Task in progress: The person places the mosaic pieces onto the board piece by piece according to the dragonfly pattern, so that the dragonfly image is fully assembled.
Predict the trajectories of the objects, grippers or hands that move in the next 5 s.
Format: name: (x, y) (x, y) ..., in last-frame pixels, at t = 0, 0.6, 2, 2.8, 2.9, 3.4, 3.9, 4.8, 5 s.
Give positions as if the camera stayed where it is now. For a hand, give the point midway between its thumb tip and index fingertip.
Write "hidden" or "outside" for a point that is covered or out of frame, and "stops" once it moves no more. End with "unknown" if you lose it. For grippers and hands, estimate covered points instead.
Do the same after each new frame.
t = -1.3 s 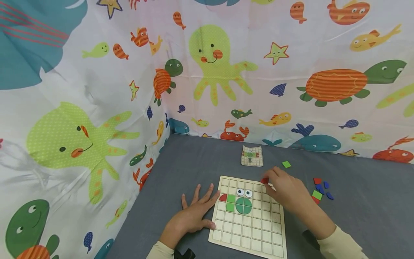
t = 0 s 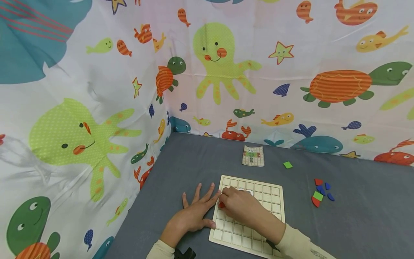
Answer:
right hand: (224, 204) (223, 205) (236, 203) (268, 199) (274, 198) (305, 197) (321, 202) (316, 194) (315, 193)

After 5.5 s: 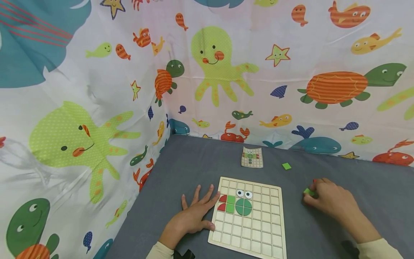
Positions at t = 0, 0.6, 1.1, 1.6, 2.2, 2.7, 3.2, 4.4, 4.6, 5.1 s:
green square mosaic piece: (309, 192) (284, 198) (263, 204) (258, 204) stops
right hand: (309, 194) (284, 200) (263, 203) (258, 204) (257, 205) (256, 206) (256, 205) (312, 207) (313, 207) (309, 202)

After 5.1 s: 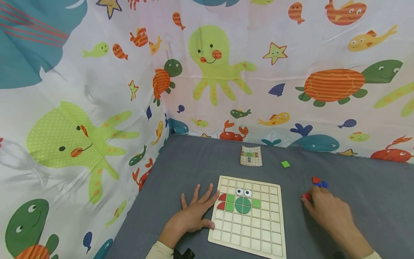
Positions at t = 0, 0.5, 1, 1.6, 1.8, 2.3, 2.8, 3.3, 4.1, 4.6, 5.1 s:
red quarter-circle mosaic piece: (307, 196) (296, 197) (275, 202) (266, 203) stops
right hand: (307, 199) (296, 200) (275, 202) (266, 204) (266, 204) (264, 205) (265, 206) (265, 207) (275, 189) (287, 174) (286, 166)

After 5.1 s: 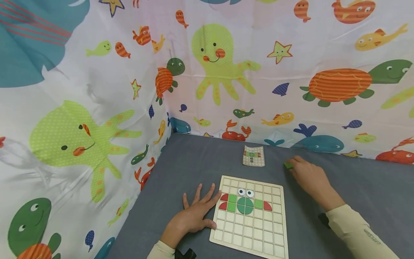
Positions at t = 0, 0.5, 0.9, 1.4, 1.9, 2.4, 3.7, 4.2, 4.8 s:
green square mosaic piece: (288, 165) (287, 164) (288, 164) (290, 167) (284, 174) (276, 183) (257, 212) stops
right hand: (289, 167) (288, 166) (290, 164) (293, 169) (286, 175) (276, 184) (260, 214) (259, 215) (264, 215)

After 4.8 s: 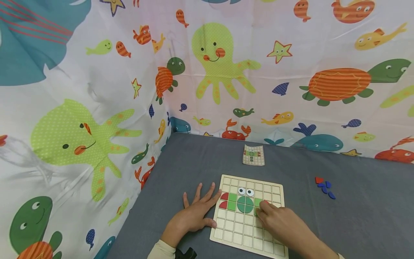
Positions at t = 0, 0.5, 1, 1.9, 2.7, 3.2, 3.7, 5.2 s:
red quarter-circle mosaic piece: (320, 180) (320, 180) (320, 180) (320, 180) (317, 178) (316, 177) (314, 179) (272, 213)
right hand: (264, 214) (261, 213) (276, 198) (316, 183) (319, 185) (316, 180) (313, 183) (273, 215)

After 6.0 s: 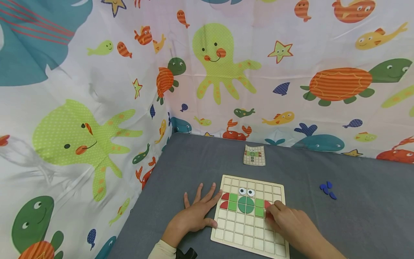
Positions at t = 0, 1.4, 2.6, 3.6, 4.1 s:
right hand: (270, 215) (268, 216) (269, 222) (300, 208) (324, 201)

